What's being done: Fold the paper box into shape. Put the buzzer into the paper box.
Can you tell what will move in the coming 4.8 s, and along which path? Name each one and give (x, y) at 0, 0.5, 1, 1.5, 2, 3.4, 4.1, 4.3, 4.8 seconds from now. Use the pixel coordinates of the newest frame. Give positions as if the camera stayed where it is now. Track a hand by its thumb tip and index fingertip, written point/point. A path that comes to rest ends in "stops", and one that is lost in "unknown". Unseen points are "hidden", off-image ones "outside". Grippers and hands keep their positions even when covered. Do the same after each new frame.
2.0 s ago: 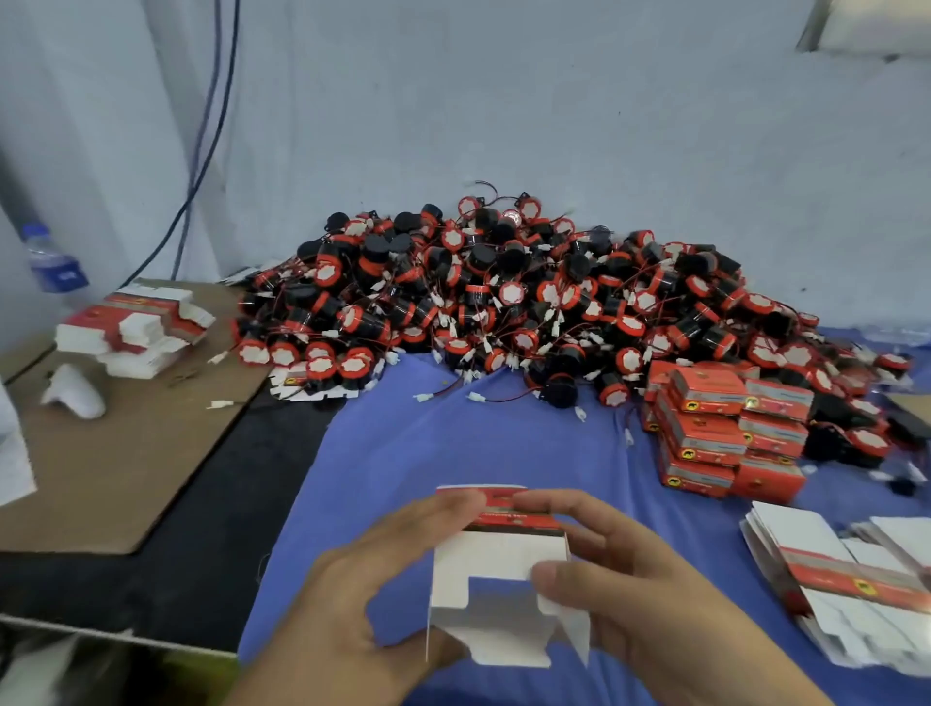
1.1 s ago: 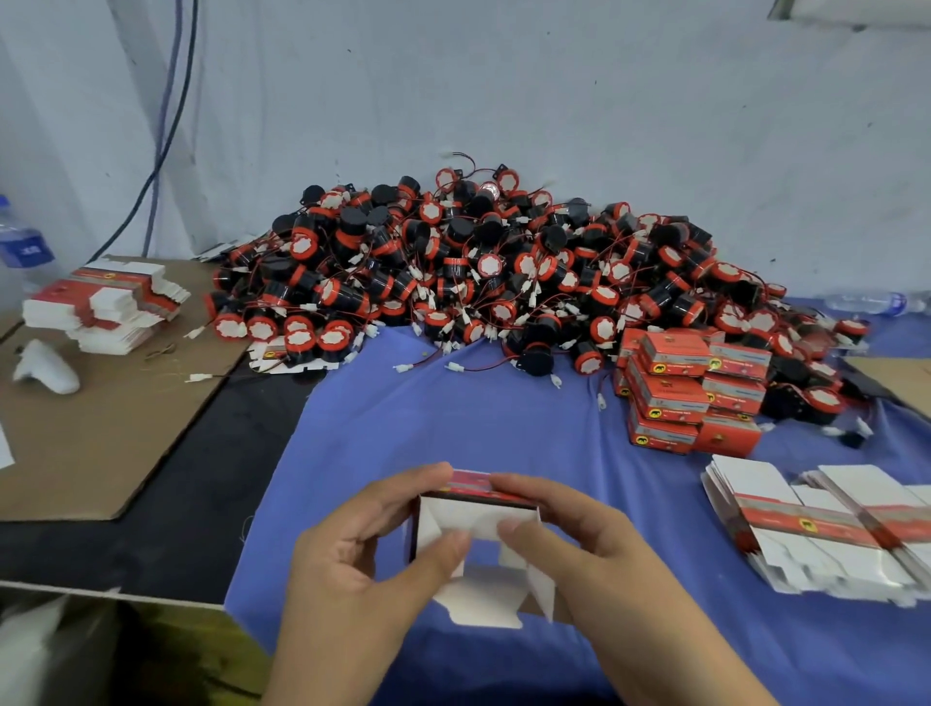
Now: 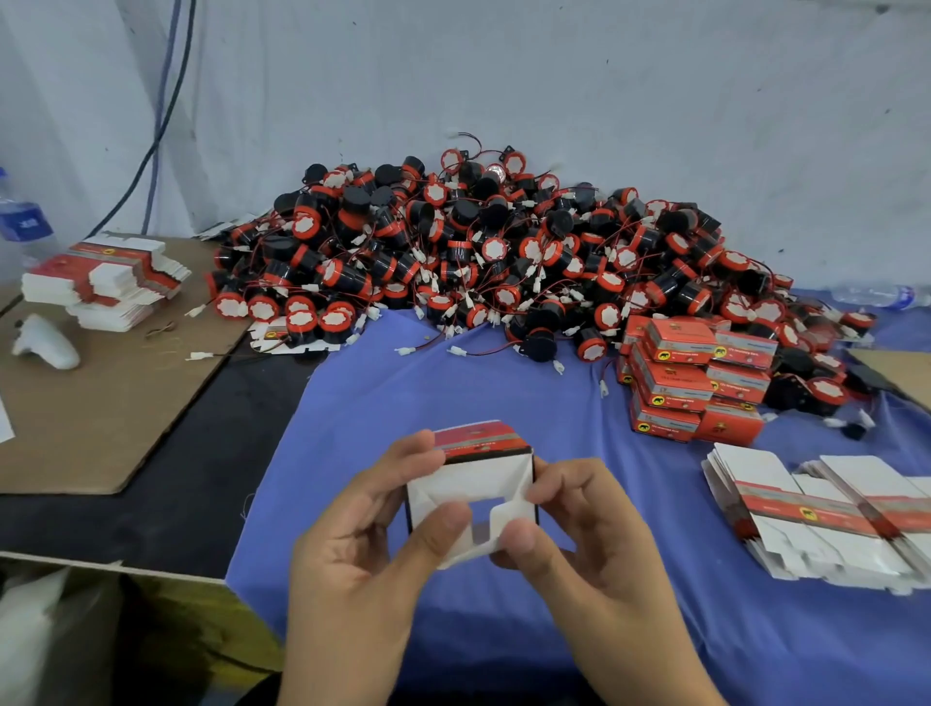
red and white paper box: (470, 492) (475, 507) (476, 520) (506, 502) (514, 508) (496, 504) stops
red and black wired buzzer: (540, 345) (540, 345) (540, 345) (540, 345) (540, 345) (540, 345) (502, 335) (523, 335) (545, 354)
left hand: (458, 516)/(438, 460) (486, 522)/(471, 470) (474, 533)/(481, 493) (480, 513)/(465, 475) (472, 502)/(490, 470) (488, 350)/(509, 352) (516, 347)/(500, 327) (491, 346)/(492, 346) (528, 371)/(530, 344)
right hand: (503, 531)/(528, 511) (495, 498)/(537, 486) (471, 526)/(517, 486) (504, 529)/(553, 438) (501, 538)/(562, 422) (556, 408)/(558, 378) (529, 373)/(512, 328) (497, 371)/(486, 322) (541, 379)/(568, 344)

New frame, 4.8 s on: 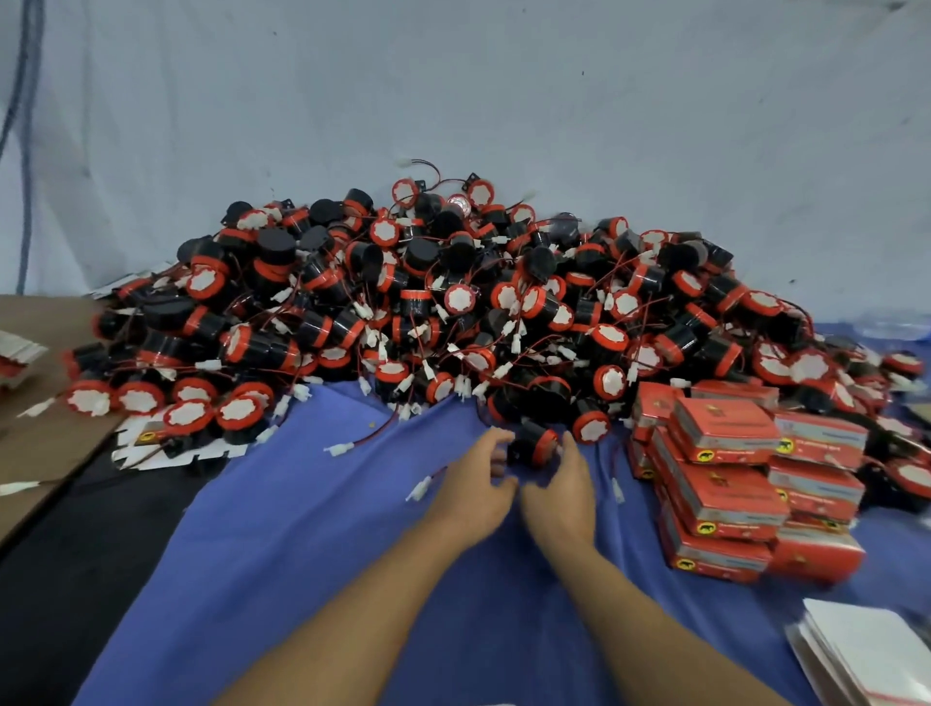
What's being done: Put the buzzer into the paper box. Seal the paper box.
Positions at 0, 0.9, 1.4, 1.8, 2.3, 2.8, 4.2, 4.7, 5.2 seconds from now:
red and white paper box: outside outside outside outside outside (456, 678) (463, 678) (467, 688) outside
red and black wired buzzer: (534, 445) (380, 435) outside outside outside hidden hidden outside hidden
left hand: (512, 477)/(513, 435) (368, 408)/(404, 429) (319, 680)/(345, 656) outside outside outside outside outside outside
right hand: (530, 483)/(565, 429) (426, 543)/(443, 456) outside (744, 690)/(728, 693) outside outside outside outside outside

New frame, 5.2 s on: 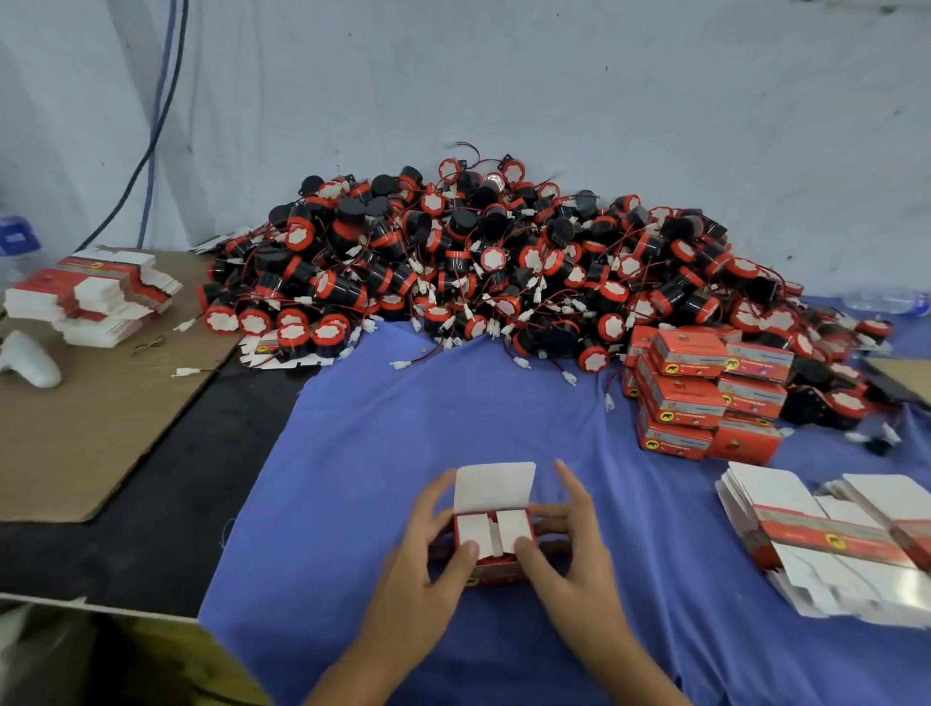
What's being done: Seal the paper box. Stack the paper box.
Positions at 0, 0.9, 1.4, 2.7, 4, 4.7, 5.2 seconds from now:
red and white paper box: (493, 539) (487, 540) (489, 538) (614, 428) (598, 374) stops
red and white paper box: (793, 528) (793, 528) (793, 528) (793, 528) hidden (835, 472) (723, 450)
left hand: (475, 543)/(455, 481) (463, 546)/(481, 523) (454, 578)/(466, 528) (580, 459)/(593, 418) (718, 419)/(732, 406) (820, 512)/(828, 486) (743, 587)/(633, 391)
right hand: (520, 540)/(542, 477) (520, 544)/(498, 513) (521, 555)/(504, 505) (606, 473)/(643, 422) (714, 443)/(708, 412) (827, 476)/(840, 476) (791, 431)/(729, 421)

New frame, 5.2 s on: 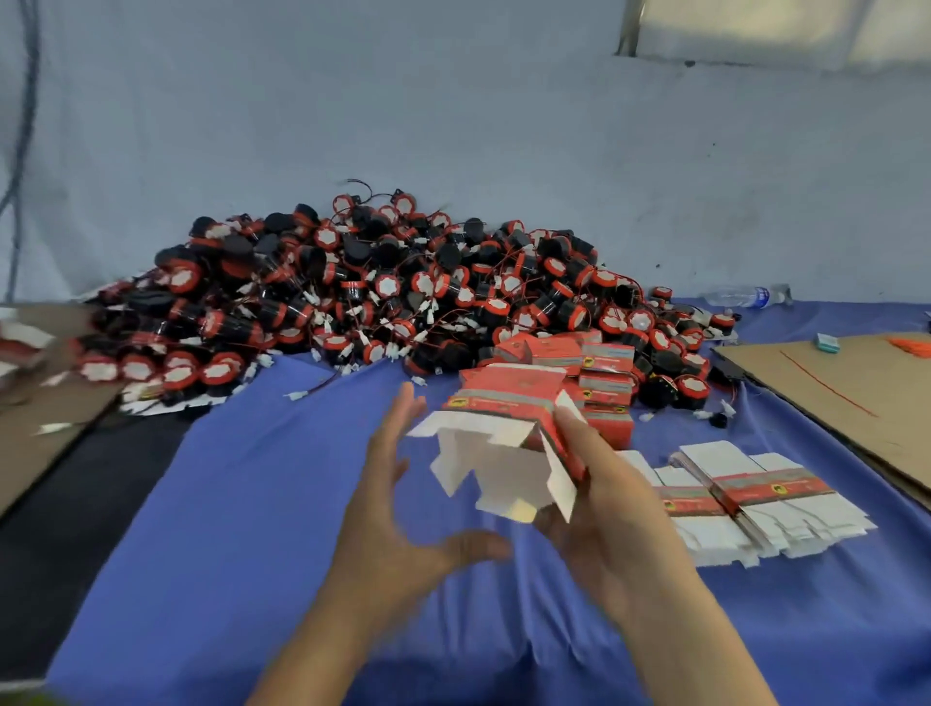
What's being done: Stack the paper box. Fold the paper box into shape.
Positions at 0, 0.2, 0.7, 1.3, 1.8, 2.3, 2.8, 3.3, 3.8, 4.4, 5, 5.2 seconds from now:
red and white paper box: (506, 434) (425, 482) (359, 566) (367, 593) (350, 599) (368, 606) (378, 591) (400, 589) (431, 579) (402, 612) (404, 545) (412, 554)
left hand: (510, 543)/(425, 393) (410, 543)/(368, 435) (311, 695)/(292, 502) (201, 648)/(293, 519) (285, 607)/(294, 533) (323, 649)/(334, 596) (314, 635)/(314, 573) (348, 652)/(341, 648) (330, 648)/(320, 604) (342, 680)/(348, 609) (371, 571)/(348, 508) (323, 577)/(334, 538)
right hand: (550, 411)/(518, 410) (457, 451)/(427, 452) (352, 557)/(341, 508) (368, 570)/(343, 567) (370, 625)/(365, 544) (365, 626)/(367, 572) (348, 674)/(387, 647) (339, 650)/(408, 558) (355, 662)/(437, 532) outside/(367, 538) (379, 594)/(421, 477) (429, 523)/(429, 494)

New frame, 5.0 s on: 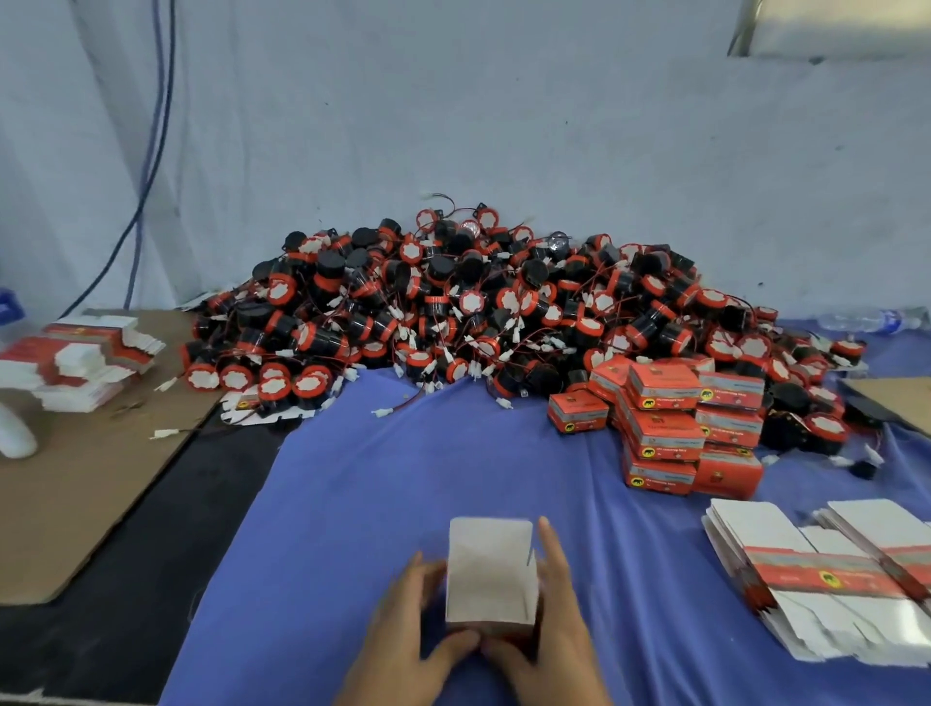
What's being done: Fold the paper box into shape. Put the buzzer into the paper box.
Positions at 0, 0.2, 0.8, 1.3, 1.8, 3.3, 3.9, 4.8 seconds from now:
red and white paper box: (492, 582) (497, 592) (497, 592) (497, 592) (497, 592) (503, 567) (500, 553) (527, 572)
red and black wired buzzer: (506, 381) (506, 381) (495, 380) (497, 376) (466, 400) (484, 583) (493, 586) (507, 590)
left hand: (481, 624)/(453, 548) (425, 621)/(432, 576) (495, 383)/(500, 375) (511, 384)/(498, 362) (485, 389)/(456, 364) (494, 602)/(494, 575) (474, 629)/(496, 604) (492, 648)/(478, 572)
right hand: (491, 654)/(537, 522) (542, 574)/(536, 538) (497, 391)/(507, 358) (499, 402)/(499, 364) (503, 395)/(485, 381) (499, 526)/(490, 520) (471, 565)/(459, 583) (548, 554)/(548, 547)

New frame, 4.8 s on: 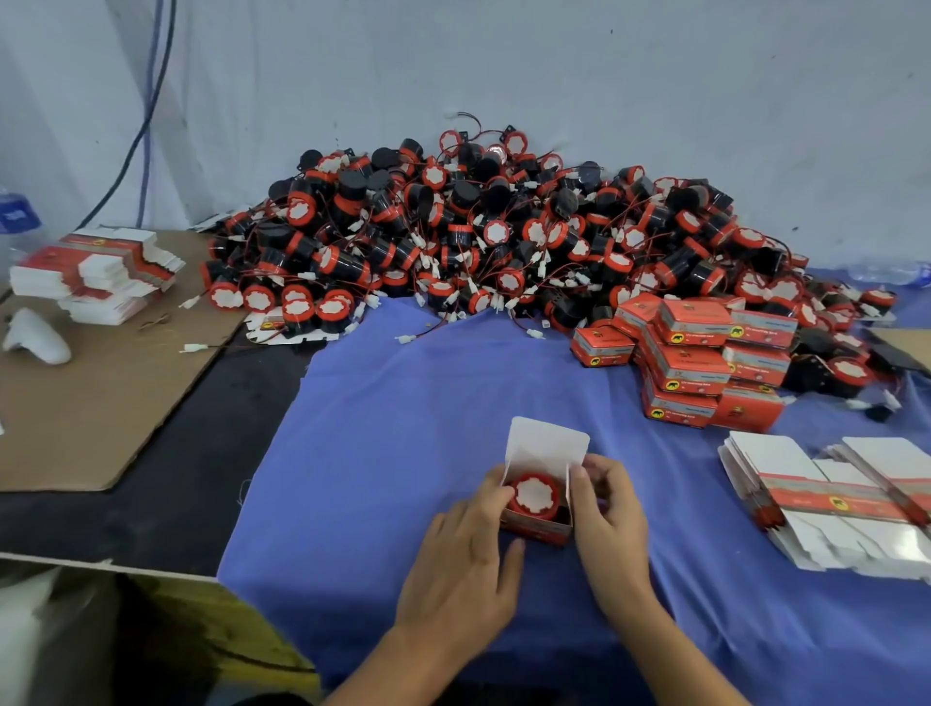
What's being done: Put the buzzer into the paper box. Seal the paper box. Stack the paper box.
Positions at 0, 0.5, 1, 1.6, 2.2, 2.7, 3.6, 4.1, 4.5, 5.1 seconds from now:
red and white paper box: (541, 492) (534, 500) (512, 493) (503, 503) (507, 498) (502, 497) (607, 342) (605, 313) stops
left hand: (519, 545)/(509, 479) (518, 534)/(516, 479) (498, 500)/(500, 483) (489, 503)/(491, 470) (461, 532)/(484, 491) (480, 529)/(501, 480) (585, 354)/(581, 322) (588, 330)/(593, 300) (733, 352)/(741, 344) (806, 512)/(774, 454)
right hand: (575, 467)/(576, 461) (566, 476)/(551, 478) (540, 519)/(528, 464) (537, 505)/(517, 474) (535, 520)/(519, 489) (530, 565)/(516, 491) (596, 376)/(633, 340) (596, 341)/(630, 306) (765, 378)/(749, 335) (813, 497)/(802, 472)

